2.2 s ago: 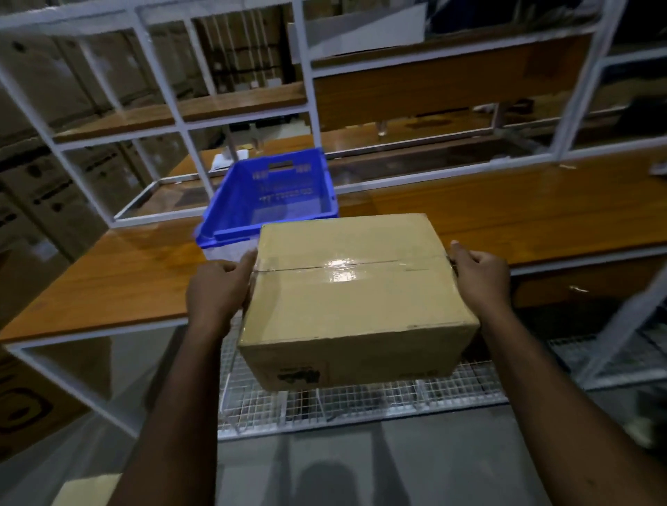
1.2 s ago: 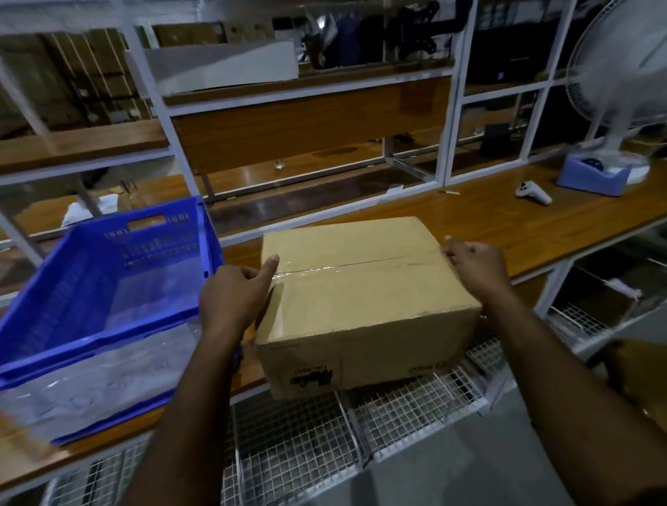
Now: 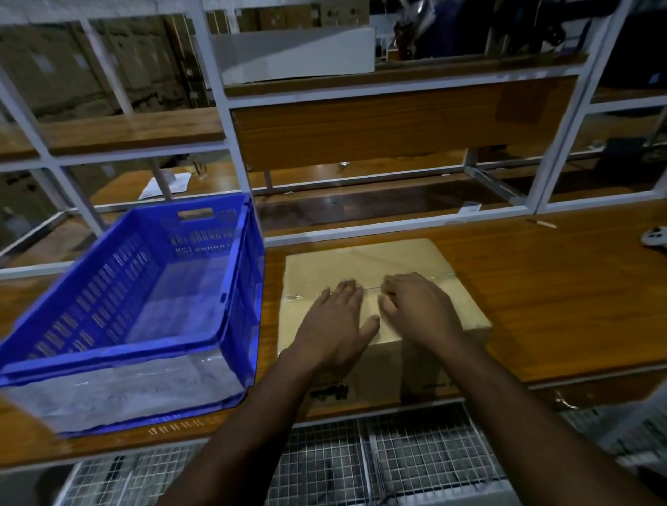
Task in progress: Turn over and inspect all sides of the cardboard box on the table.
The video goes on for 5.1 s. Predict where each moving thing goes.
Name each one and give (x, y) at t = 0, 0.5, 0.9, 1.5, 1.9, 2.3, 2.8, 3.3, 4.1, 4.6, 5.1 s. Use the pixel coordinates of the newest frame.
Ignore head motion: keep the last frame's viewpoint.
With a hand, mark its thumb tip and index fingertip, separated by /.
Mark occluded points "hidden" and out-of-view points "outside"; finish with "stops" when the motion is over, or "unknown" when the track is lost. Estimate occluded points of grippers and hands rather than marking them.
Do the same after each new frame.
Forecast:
brown PICO cardboard box: (377, 321) (377, 321) (377, 321) (377, 321) (377, 321) (377, 321) (378, 323) (379, 294) (387, 303) (378, 295) (376, 292)
left hand: (375, 311)/(362, 280) (358, 301)/(341, 269) (355, 283)/(355, 260) (341, 273)/(319, 251) (336, 290)/(344, 271) (363, 305)/(346, 298) (346, 293)/(297, 269) (335, 281)/(283, 250) (367, 283)/(326, 248) (328, 246)/(318, 243) (338, 243)/(317, 250)
right hand: (381, 292)/(383, 281) (362, 285)/(366, 268) (357, 279)/(355, 263) (383, 260)/(398, 241) (373, 288)/(380, 260) (379, 292)/(385, 292) (393, 276)/(413, 259) (407, 258)/(438, 228) (423, 242)/(427, 236) (404, 233)/(411, 238) (375, 231)/(378, 228)

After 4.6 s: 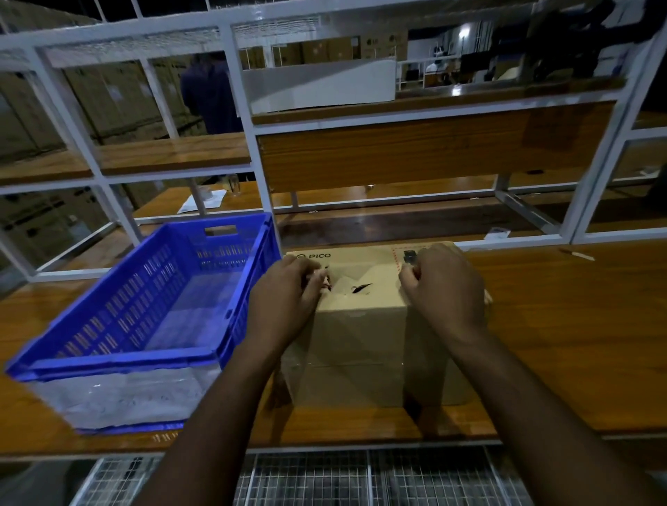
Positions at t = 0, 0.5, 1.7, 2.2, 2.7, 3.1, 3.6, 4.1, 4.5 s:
left hand: (327, 271)/(320, 268) (340, 269)/(322, 273) (316, 281)/(278, 247) (320, 310)/(274, 258) (318, 326)/(296, 320) (346, 315)/(334, 299) (352, 304)/(353, 279) (348, 296)/(329, 273) (327, 286)/(307, 270)
right hand: (406, 262)/(415, 267) (380, 258)/(384, 255) (416, 263)/(443, 245) (423, 274)/(453, 254) (418, 311)/(426, 302) (394, 306)/(397, 309) (376, 296)/(371, 277) (375, 288)/(393, 269) (387, 281)/(407, 273)

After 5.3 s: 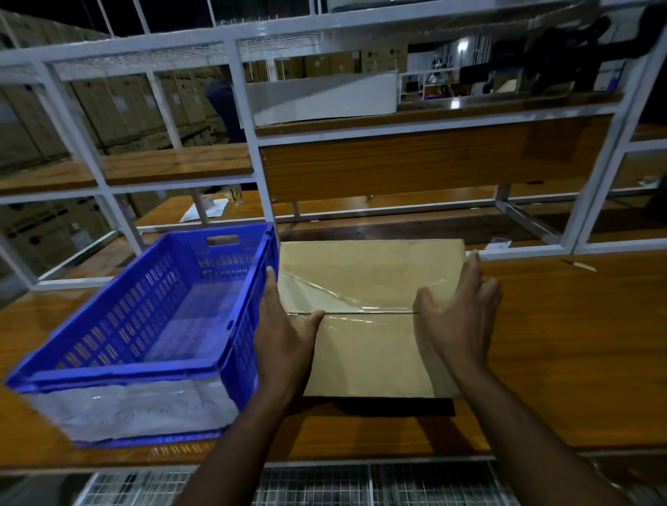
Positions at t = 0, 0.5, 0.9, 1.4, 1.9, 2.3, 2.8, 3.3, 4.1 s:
brown PICO cardboard box: (372, 321) (369, 320) (369, 319) (369, 317) (369, 317) (369, 317) (369, 317) (368, 315) (373, 339)
left hand: (322, 309)/(265, 266) (327, 357)/(260, 300) (351, 312)/(308, 261) (357, 294)/(340, 269) (348, 282)/(345, 262) (346, 280)/(332, 257) (326, 278)/(302, 252) (327, 301)/(283, 261) (324, 341)/(299, 333)
right hand: (420, 287)/(475, 254) (440, 298)/(469, 300) (395, 287)/(410, 264) (372, 281)/(376, 280) (354, 266)/(361, 267) (355, 269)/(364, 268) (392, 259)/(406, 256) (406, 267)/(443, 231) (426, 326)/(443, 330)

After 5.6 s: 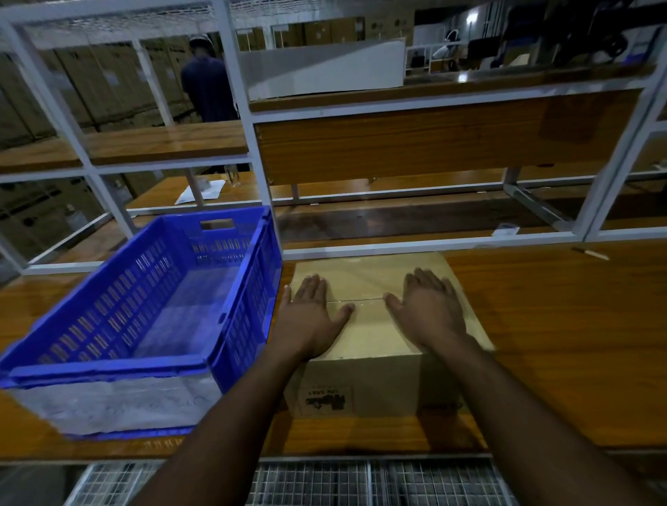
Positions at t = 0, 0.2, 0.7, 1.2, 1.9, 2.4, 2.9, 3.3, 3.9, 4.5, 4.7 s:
brown PICO cardboard box: (379, 332) (379, 332) (379, 332) (379, 339) (396, 295) (370, 306) (361, 300) (361, 300) (361, 300) (367, 300) (366, 297)
left hand: (348, 303)/(322, 276) (339, 302)/(322, 276) (333, 304)/(311, 277) (367, 333)/(327, 278) (346, 301)/(346, 301) (320, 238)/(305, 199) (330, 248)/(336, 227) (344, 243)/(340, 216) (328, 252)/(325, 224) (354, 357)/(342, 330) (348, 357)/(341, 335)
right hand: (388, 291)/(408, 273) (388, 289)/(405, 278) (426, 293)/(437, 294) (486, 351)/(470, 344) (371, 247)/(394, 214) (337, 250)/(348, 230) (357, 243)/(370, 245) (345, 231)/(355, 221) (394, 245)/(396, 235) (404, 340)/(406, 336) (397, 358)/(400, 349)

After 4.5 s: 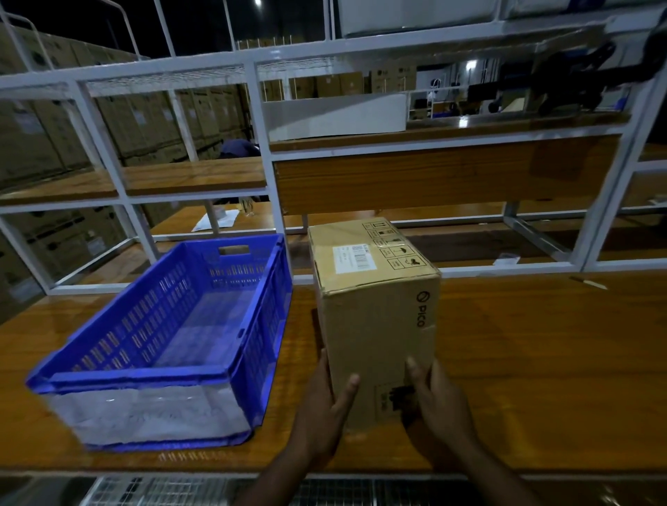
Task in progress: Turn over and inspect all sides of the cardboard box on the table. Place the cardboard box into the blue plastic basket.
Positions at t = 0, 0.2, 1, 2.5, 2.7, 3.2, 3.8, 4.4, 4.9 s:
brown PICO cardboard box: (373, 318) (372, 316) (375, 300) (355, 318) (366, 311) (388, 306) (396, 295) (249, 183) (174, 211)
left hand: (362, 370)/(350, 347) (356, 371)/(349, 351) (309, 253)/(335, 250) (350, 263)/(330, 249) (421, 277)/(385, 248) (335, 256)/(298, 243) (328, 252)/(317, 254) (180, 134)/(138, 130) (140, 211)/(107, 175)
right hand: (408, 356)/(410, 355) (402, 374)/(404, 367) (426, 219)/(410, 221) (381, 241)/(377, 246) (434, 229)/(440, 234) (422, 284)/(458, 245) (450, 272)/(468, 242) (280, 174)/(334, 105) (198, 205)/(227, 151)

